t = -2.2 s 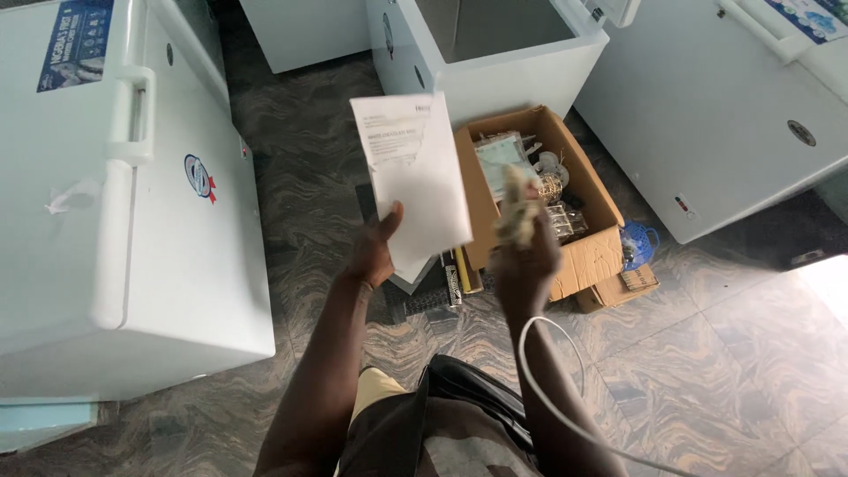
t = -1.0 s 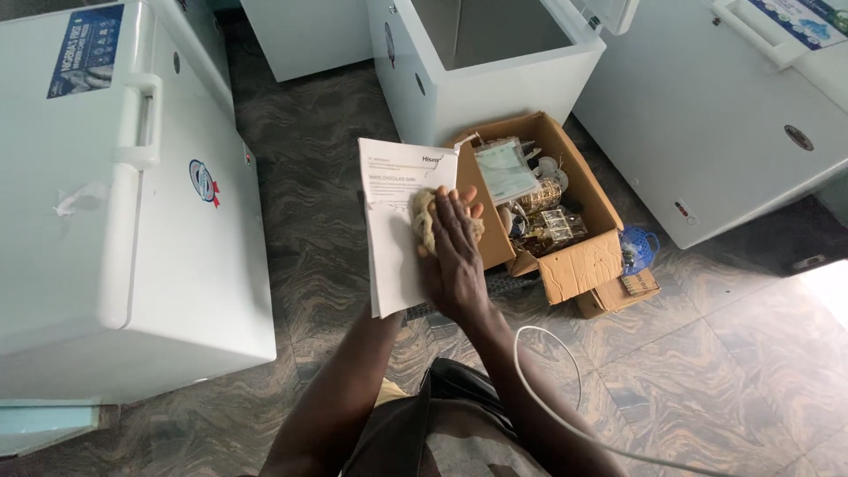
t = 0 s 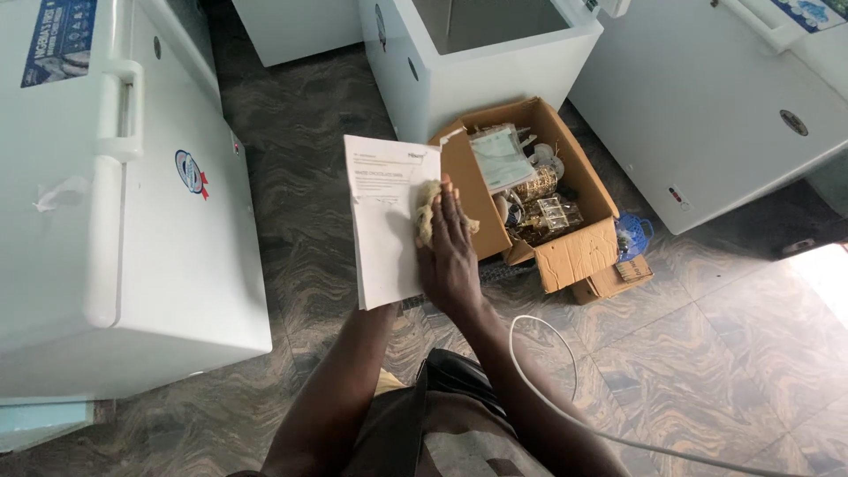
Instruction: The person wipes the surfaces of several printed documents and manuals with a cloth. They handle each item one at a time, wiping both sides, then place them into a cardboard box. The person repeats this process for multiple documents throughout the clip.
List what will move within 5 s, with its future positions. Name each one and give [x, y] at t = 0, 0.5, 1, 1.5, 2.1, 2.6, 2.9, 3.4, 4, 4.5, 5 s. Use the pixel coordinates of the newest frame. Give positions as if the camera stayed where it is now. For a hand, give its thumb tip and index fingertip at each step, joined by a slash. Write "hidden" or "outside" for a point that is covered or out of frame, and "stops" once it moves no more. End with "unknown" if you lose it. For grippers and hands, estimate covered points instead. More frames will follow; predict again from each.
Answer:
beige wiping cloth: [437, 215] [416, 244] [418, 273] [473, 269] [528, 232] [437, 212] [470, 196] [488, 271] [487, 287] [482, 277] [509, 237]
Hisense microwave recipe booklet: [394, 219] [381, 204] [398, 217] [421, 214] [415, 215] [445, 220] [439, 224] [431, 211] [432, 233] [432, 216] [456, 192]
left hand: [374, 201]/[419, 174] [361, 194]/[417, 169] [398, 199]/[398, 181] [396, 203]/[399, 204] [394, 209]/[414, 210] [416, 216]/[450, 207] [419, 217]/[446, 209] [399, 201]/[422, 200] [412, 223]/[415, 215] [416, 216]/[412, 203] [431, 191]/[433, 190]
right hand: [425, 237]/[440, 199] [411, 268]/[415, 232] [415, 270]/[406, 270] [461, 251]/[462, 243] [539, 212]/[538, 216] [420, 233]/[432, 195] [453, 215]/[475, 181] [496, 240]/[490, 228] [468, 253]/[464, 242] [468, 254]/[466, 248] [496, 217]/[501, 209]

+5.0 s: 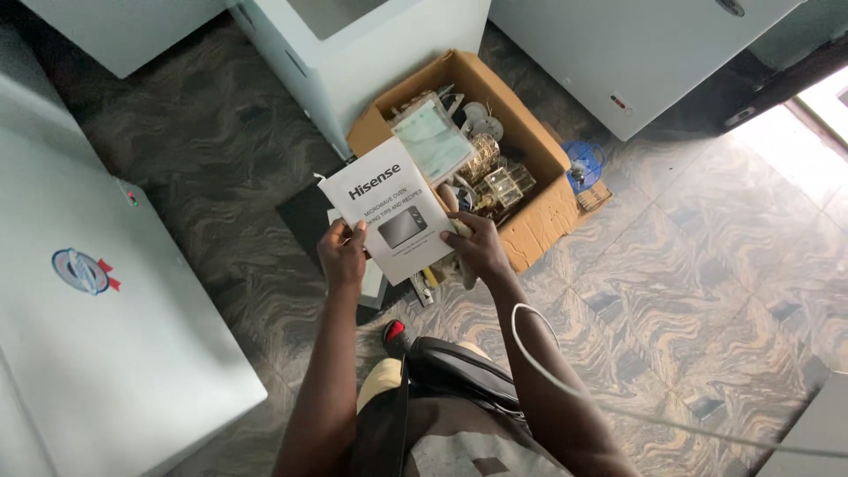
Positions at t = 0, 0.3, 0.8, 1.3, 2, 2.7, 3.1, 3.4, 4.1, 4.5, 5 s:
beige wiping cloth: [462, 249] [480, 221] [481, 172] [470, 150] [464, 165] [410, 220] [398, 249] [386, 255] [364, 274] stops
Hisense microwave recipe booklet: [391, 209] [417, 206] [434, 174] [423, 157] [418, 154] [423, 123] stops
LG manual in clear plastic sleeve: hidden [345, 244] [345, 244] [345, 244] [345, 244] [345, 244] [345, 244] [345, 244] [322, 229] [323, 230] [320, 221]
left hand: [363, 223]/[364, 218] [391, 220]/[383, 213] [414, 186]/[406, 182] [436, 198]/[416, 184] [445, 191]/[431, 190] [408, 231]/[401, 225] [344, 285]/[349, 285] [338, 282]/[334, 286] [344, 271]/[320, 259] [338, 266]/[323, 264] [348, 257]/[339, 259]
right hand: [442, 233]/[445, 219] [467, 211]/[468, 200] [473, 174]/[475, 164] [451, 161]/[454, 146] [456, 163]/[462, 170] [412, 220]/[412, 221] [403, 248]/[411, 234] [390, 250]/[396, 252] [372, 288]/[368, 266] stops

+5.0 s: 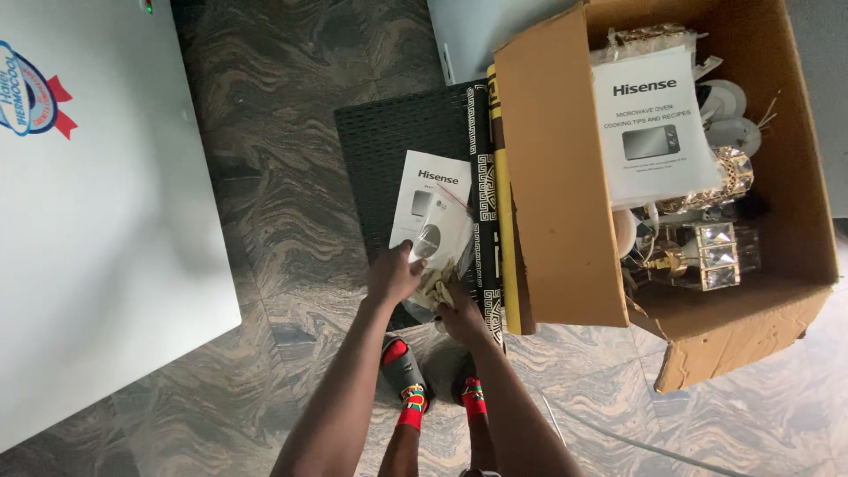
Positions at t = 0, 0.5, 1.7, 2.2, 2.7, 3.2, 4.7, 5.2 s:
beige wiping cloth: [436, 288] [431, 291] [447, 292] [458, 296] [529, 398] outside outside outside
thin Hisense owner's manual: [433, 196] [428, 203] [382, 255] [385, 344] outside outside outside outside
LG manual in clear plastic sleeve: [435, 244] [425, 245] [426, 271] [426, 271] hidden hidden hidden hidden
left hand: [425, 260]/[410, 254] [390, 236]/[386, 242] [367, 269]/[360, 281] [367, 355]/[361, 292] outside/[292, 464] outside [308, 422]/[476, 428] outside/[377, 405]
right hand: [442, 307]/[446, 274] [437, 313]/[440, 284] [451, 304]/[451, 282] [463, 327]/[459, 303] [499, 437]/[523, 382] outside outside outside

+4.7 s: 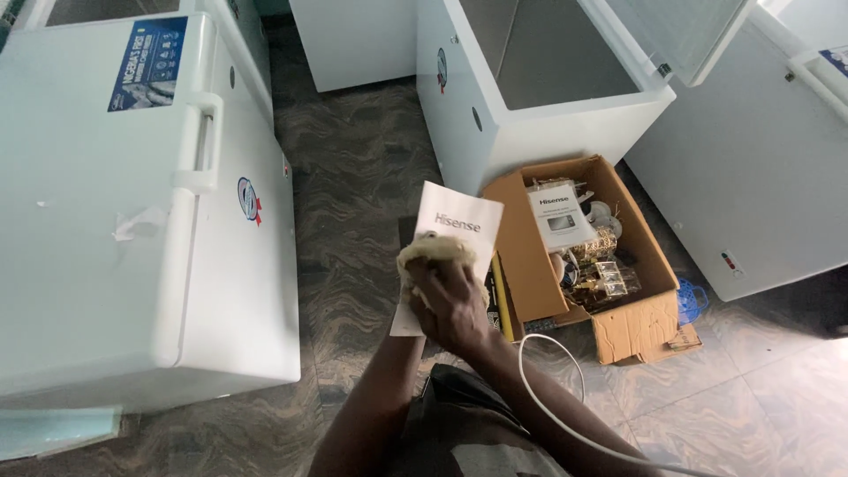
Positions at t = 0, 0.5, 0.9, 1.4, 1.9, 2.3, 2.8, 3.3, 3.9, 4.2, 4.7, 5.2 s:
beige wiping cloth: [435, 258] [421, 205] [474, 193] [449, 223] [382, 282] [375, 323] [397, 235] [436, 209] [461, 219] [451, 250] [462, 276] [388, 266]
thin Hisense owner's manual: [448, 257] [454, 270] [439, 264] [439, 246] [439, 234] [433, 235] [443, 242] [424, 258] [409, 247] [381, 242] [350, 276] [374, 273]
left hand: [422, 232]/[470, 222] [399, 234]/[447, 205] [379, 240]/[438, 237] [375, 234]/[444, 217] [379, 239]/[438, 220] [390, 231]/[443, 214] [392, 235]/[435, 220] [384, 245]/[434, 220] [366, 260]/[419, 237] [360, 251]/[413, 222] [335, 242]/[398, 211] [359, 239]/[429, 210]
right hand: [410, 294]/[412, 263] [410, 248]/[431, 202] [432, 244]/[481, 187] [416, 283]/[440, 226] [384, 313]/[371, 281] [413, 332]/[391, 306] [407, 282]/[411, 243] [429, 256]/[437, 219] [421, 272]/[452, 225] [410, 284]/[448, 239] [491, 261]/[477, 274] [378, 297]/[381, 257]

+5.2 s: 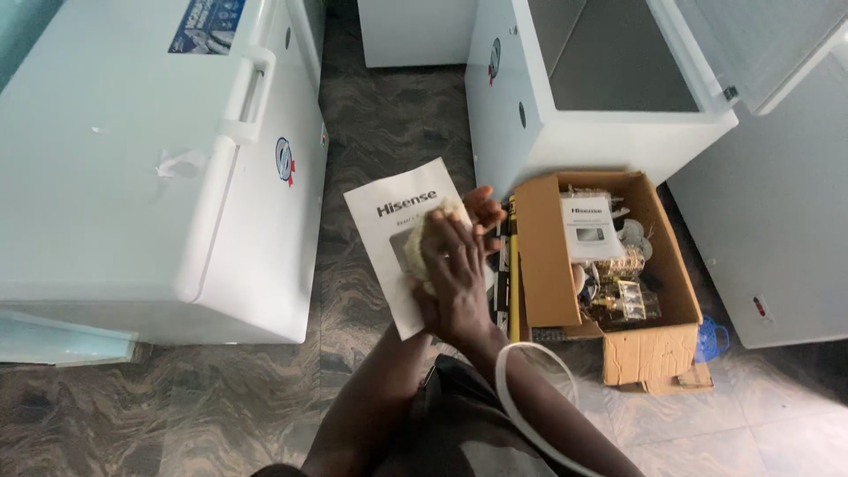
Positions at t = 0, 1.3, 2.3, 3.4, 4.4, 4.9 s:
beige wiping cloth: [428, 241] [433, 254] [456, 297] [462, 220] [535, 216] [474, 249]
thin Hisense owner's manual: [415, 245] [432, 250] [418, 236] [464, 231] [420, 235] [466, 266]
left hand: [406, 209]/[482, 192] [433, 217]/[503, 208] [395, 210]/[403, 238] [429, 221]/[468, 219] [386, 223]/[414, 220] [433, 233]/[472, 234]
right hand: [412, 270]/[422, 232] [375, 272]/[393, 216] [475, 260]/[472, 279] [437, 259]/[454, 200] [594, 185]/[555, 188] [470, 241]/[493, 217]

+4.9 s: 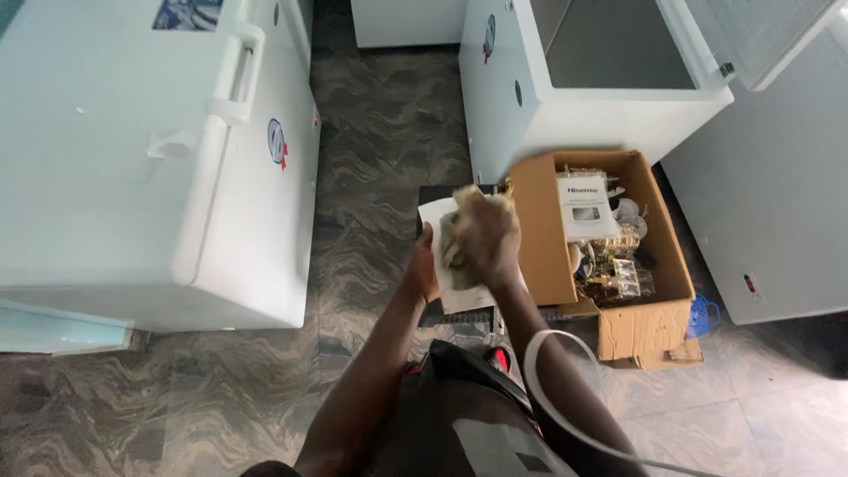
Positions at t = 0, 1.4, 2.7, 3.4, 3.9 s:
beige wiping cloth: [466, 236] [436, 199] [450, 212] [439, 221] [424, 237]
thin Hisense owner's manual: [460, 254] [454, 235] [416, 205] [426, 215] [408, 202]
left hand: [425, 222]/[464, 222] [407, 214]/[433, 190] [388, 209]/[419, 196] [387, 205]/[440, 194] [370, 200]/[411, 185]
right hand: [462, 228]/[486, 203] [416, 241]/[415, 198] [441, 242]/[451, 213] [417, 268]/[424, 223] [408, 274]/[412, 234]

